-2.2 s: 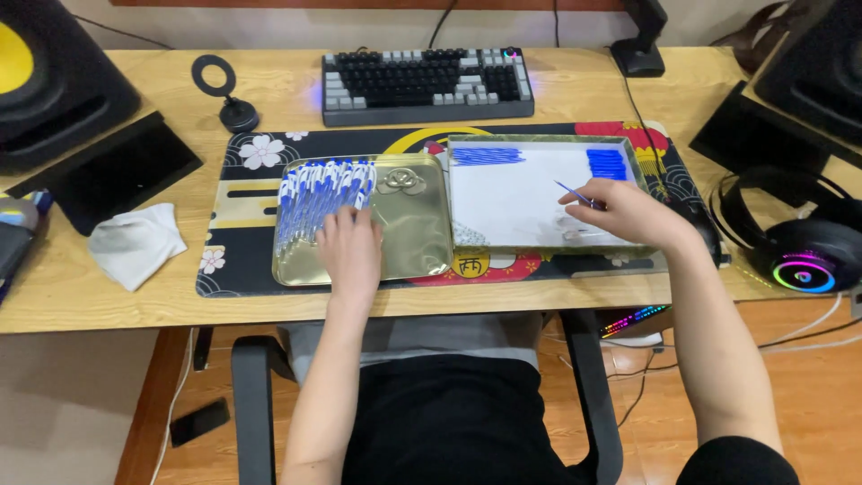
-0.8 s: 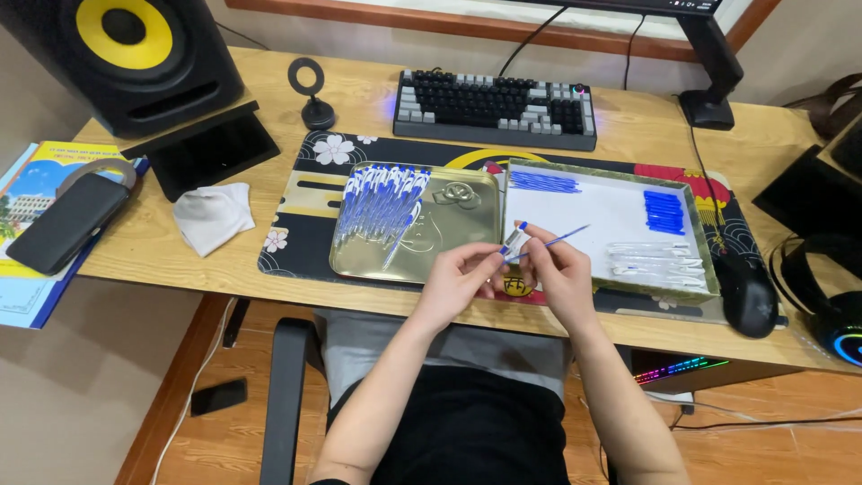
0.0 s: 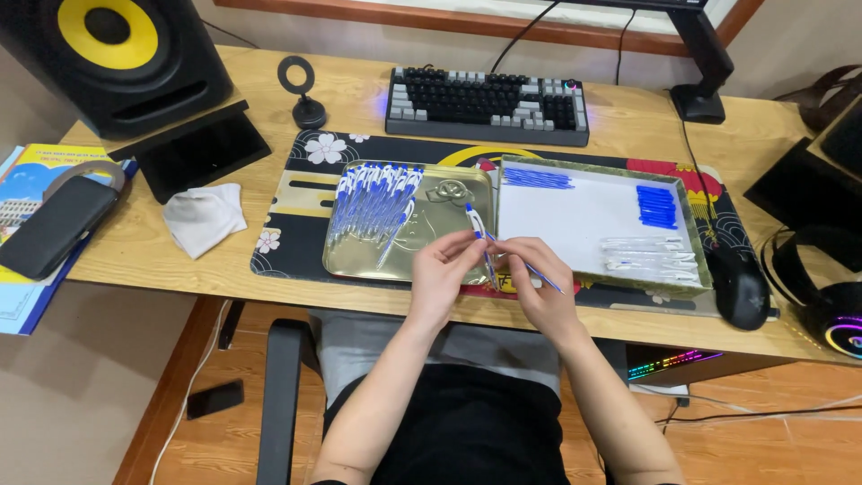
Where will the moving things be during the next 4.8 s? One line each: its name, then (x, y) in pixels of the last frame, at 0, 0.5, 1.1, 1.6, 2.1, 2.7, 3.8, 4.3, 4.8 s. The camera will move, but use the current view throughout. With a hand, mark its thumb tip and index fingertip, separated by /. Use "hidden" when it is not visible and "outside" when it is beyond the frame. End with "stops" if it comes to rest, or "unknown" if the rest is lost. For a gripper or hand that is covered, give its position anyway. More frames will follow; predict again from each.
blue and white click pen with clear barrel: (482, 242) (479, 242) (483, 248) (490, 255) (496, 254) (484, 240) (487, 245) (490, 247) (511, 225)
thin blue ink refill: (531, 268) (522, 273) (540, 252) (549, 242) (606, 233) (696, 175) (670, 208) (541, 265) (596, 217)
blue pen plunger: hidden hidden hidden (512, 239) (538, 230) (660, 182) (657, 188) stops
left hand: (485, 243)/(481, 230) (482, 246)/(474, 233) (494, 254)/(486, 235) (500, 265)/(488, 247) (503, 261)/(500, 248) (484, 251)/(481, 243) (490, 249)/(487, 226) (485, 249)/(473, 230) (480, 246)/(480, 226)
right hand: (512, 254)/(494, 244) (502, 257)/(486, 245) (523, 246)/(499, 244) (510, 241)/(507, 235) (553, 214)/(548, 210) (678, 186)/(663, 188) (654, 209)/(650, 202) (521, 273)/(507, 256) (544, 214)/(539, 205)

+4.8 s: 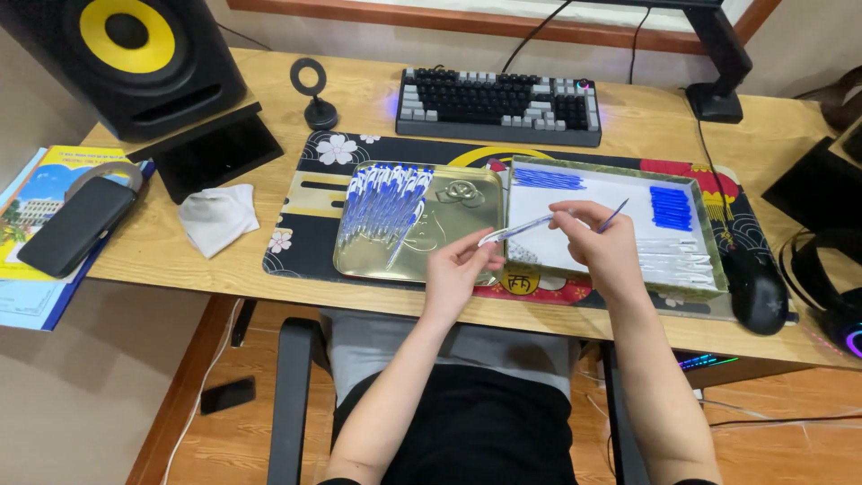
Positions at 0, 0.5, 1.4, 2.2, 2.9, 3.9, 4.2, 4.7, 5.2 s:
blue and white click pen with clear barrel: (523, 226) (538, 158) (660, 249) (666, 240) stops
blue and white click pen with clear barrel: (405, 234) (405, 234) (405, 234) (405, 234) (405, 234) (405, 234) (405, 234) (411, 229) (429, 225)
thin blue ink refill: (609, 218) (593, 166) (685, 233) (605, 215) (543, 216) (541, 196) (539, 185) hidden hidden
thin blue ink refill: hidden (512, 224) (513, 226) (535, 224) (490, 220) (544, 186) (536, 178) stops
left hand: (491, 247)/(491, 227) (506, 252)/(507, 233) (508, 257)/(514, 240) (522, 262)/(527, 242) (488, 249)/(492, 229) (442, 243)/(448, 234) (432, 237)/(438, 232) (415, 242)/(415, 236) (427, 239)/(427, 222)
right hand: (555, 215)/(551, 206) (531, 171)/(534, 160) (669, 253)/(674, 254) (559, 213)/(548, 201) (529, 238)/(532, 238) (547, 202)/(549, 198) (543, 188)/(544, 184) (541, 187)/(543, 183) (528, 177)/(529, 174)

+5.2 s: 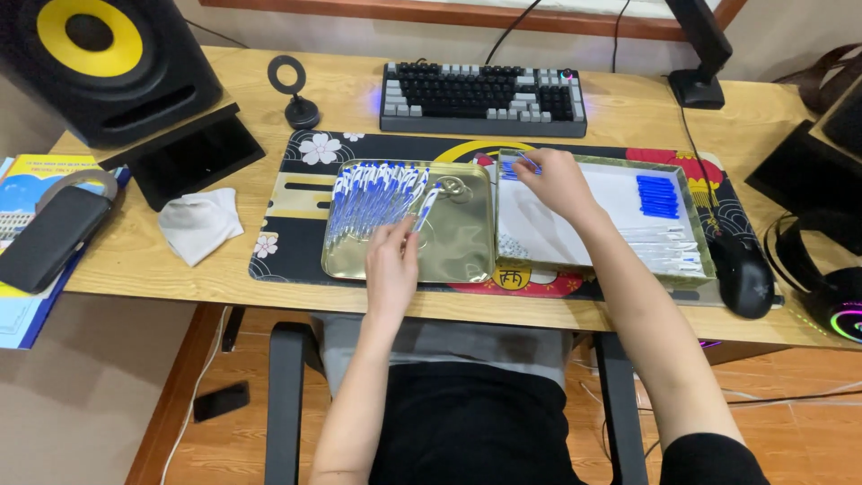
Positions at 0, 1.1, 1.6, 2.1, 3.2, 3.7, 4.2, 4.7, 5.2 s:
blue and white click pen with clear barrel: (416, 224) (475, 236) (476, 240) (478, 241) (492, 257) (486, 276) (489, 275) (493, 274) (491, 261)
thin blue ink refill: hidden (528, 243) (527, 252) (529, 246) (568, 221) (633, 179) (656, 160) (647, 169) (595, 220)
thin blue ink refill: (523, 170) (539, 182) (539, 182) (539, 182) hidden hidden hidden hidden hidden
blue pen plunger: hidden hidden hidden hidden (511, 229) (575, 189) (657, 179) stops
left hand: (414, 238)/(414, 220) (474, 229)/(473, 214) (476, 236)/(468, 219) (481, 242)/(471, 224) (503, 262)/(491, 242) (496, 268)/(494, 248) (498, 270)/(495, 251) (497, 269)/(495, 252) (487, 247)/(490, 213)
right hand: (514, 170)/(515, 167) (505, 236)/(487, 234) (501, 243)/(484, 238) (506, 238)/(485, 243) (520, 221)/(513, 215) (579, 179)/(580, 168) (652, 177)/(649, 172) (648, 186)/(644, 181) (561, 217)/(553, 212)

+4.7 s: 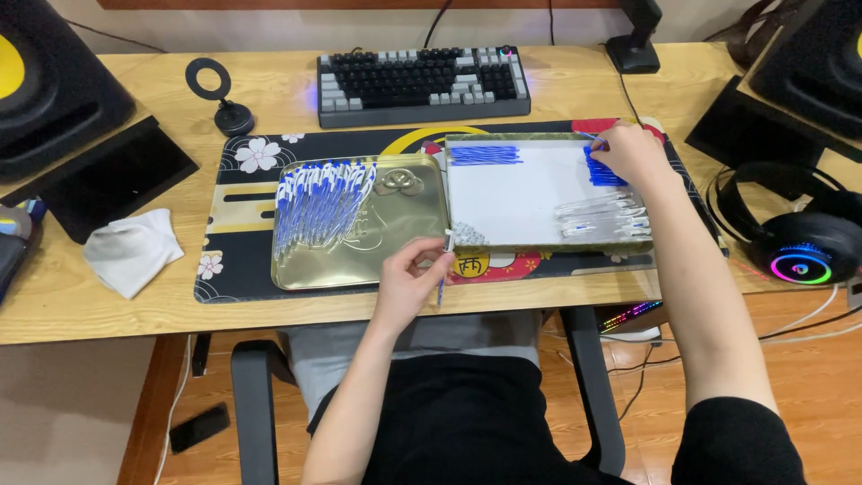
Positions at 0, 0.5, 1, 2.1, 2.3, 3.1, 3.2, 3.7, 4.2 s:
blue and white click pen with clear barrel: (443, 265) (437, 254) (441, 227) (504, 87) (527, 95) (593, 207) (596, 199) (586, 202) (591, 198)
thin blue ink refill: (591, 139) (541, 197) (512, 224) (572, 103) (591, 111) (614, 190) (609, 191) (583, 196) (547, 203)
thin blue ink refill: hidden hidden hidden (457, 217) (465, 227) (472, 234) (472, 234) (471, 235) (483, 235)
left hand: (450, 259)/(446, 242) (436, 239)/(435, 204) (405, 222)/(400, 213) (458, 253)/(462, 239) (465, 260)/(469, 245) (470, 263)/(476, 251) stops
right hand: (593, 156)/(590, 151) (507, 199)/(500, 194) (478, 240)/(466, 221) (503, 104)/(496, 104) (529, 111)/(521, 92) (609, 210)/(611, 206) (609, 202)/(609, 198) (595, 201)/(597, 198) (504, 205)/(487, 201)

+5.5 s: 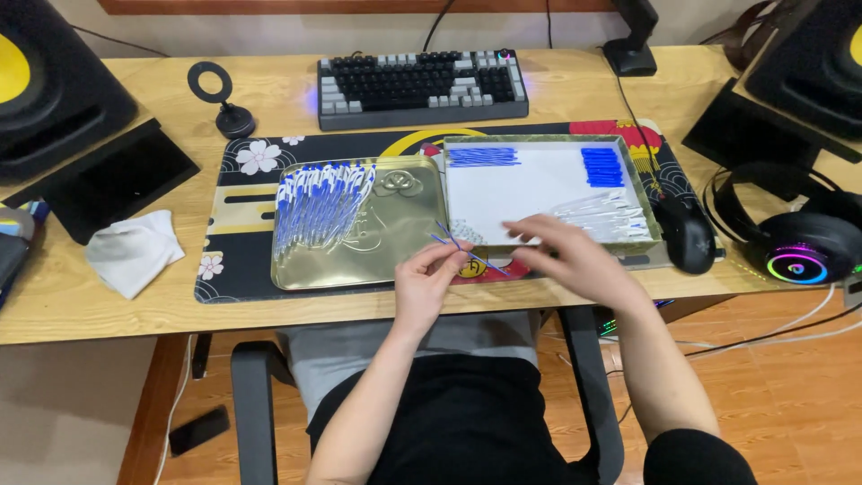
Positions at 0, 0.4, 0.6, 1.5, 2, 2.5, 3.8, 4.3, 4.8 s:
thin blue ink refill: (471, 256) (474, 262) (472, 262) (470, 264) (492, 274) (533, 250) hidden (469, 226) (469, 260)
thin blue ink refill: (448, 240) (452, 242) (453, 241) (453, 242) (484, 239) (426, 197) (478, 165) (484, 160) (484, 160)
black computer mouse: (687, 236) (678, 221) (676, 221) (683, 228) (681, 230) (681, 230) (681, 230) (681, 230) (676, 226)
left hand: (465, 253)/(465, 244) (466, 260)/(471, 255) (465, 260)/(471, 257) (461, 261)/(467, 258) (482, 263)/(483, 253) (428, 236)/(427, 225) (445, 247)/(453, 234) (460, 227)/(467, 219) (449, 236)/(464, 252)
right hand: (517, 255)/(502, 230) (672, 216)/(692, 197) (665, 229)/(693, 198) (696, 225)/(718, 199) (491, 291)/(483, 275) (532, 276)/(515, 255) (496, 166)/(494, 163) (479, 234)/(472, 238) (664, 243)/(688, 209)

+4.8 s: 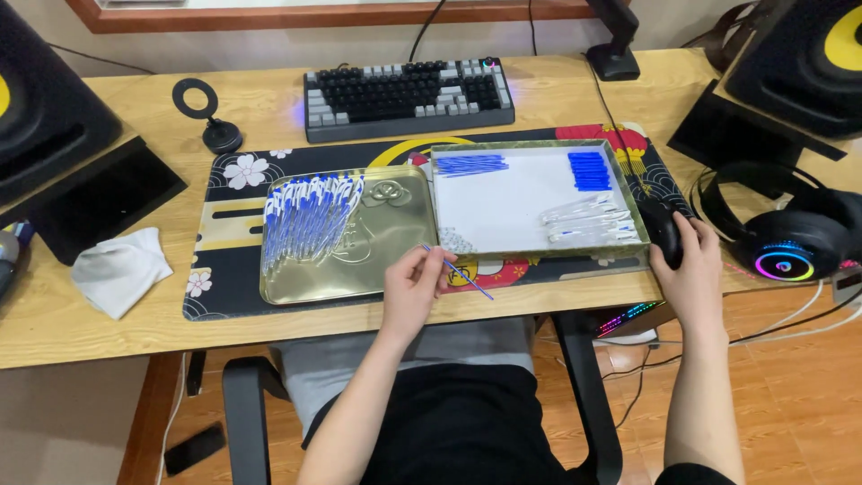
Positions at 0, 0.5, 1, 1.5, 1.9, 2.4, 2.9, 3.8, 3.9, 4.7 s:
blue and white click pen with clear barrel: hidden hidden hidden (340, 215) (340, 215) (334, 215) (415, 230) (424, 249) (419, 245) (430, 263)
thin blue ink refill: (459, 272) (449, 282) (495, 293) (492, 270) (492, 268) (486, 271) (501, 246) (468, 248) (460, 264) (502, 224)
black computer mouse: (664, 232) (678, 234) (678, 244) stops
left hand: (439, 250)/(455, 264) (436, 259)/(443, 275) (487, 287)/(485, 281) (418, 249)/(423, 241) (351, 232)/(347, 225) (341, 222)/(342, 215) (423, 235)/(417, 214) (428, 237)/(423, 225) (421, 236)/(417, 223) (449, 257)/(435, 237)
right hand: (654, 248)/(676, 214) (668, 242)/(701, 218) (513, 302)/(503, 288) (502, 291)/(484, 278) (499, 292)/(483, 280) (500, 285)/(487, 284) (485, 253)/(470, 253) (452, 245)/(447, 240) (438, 252)/(431, 250) (487, 231)/(469, 231)

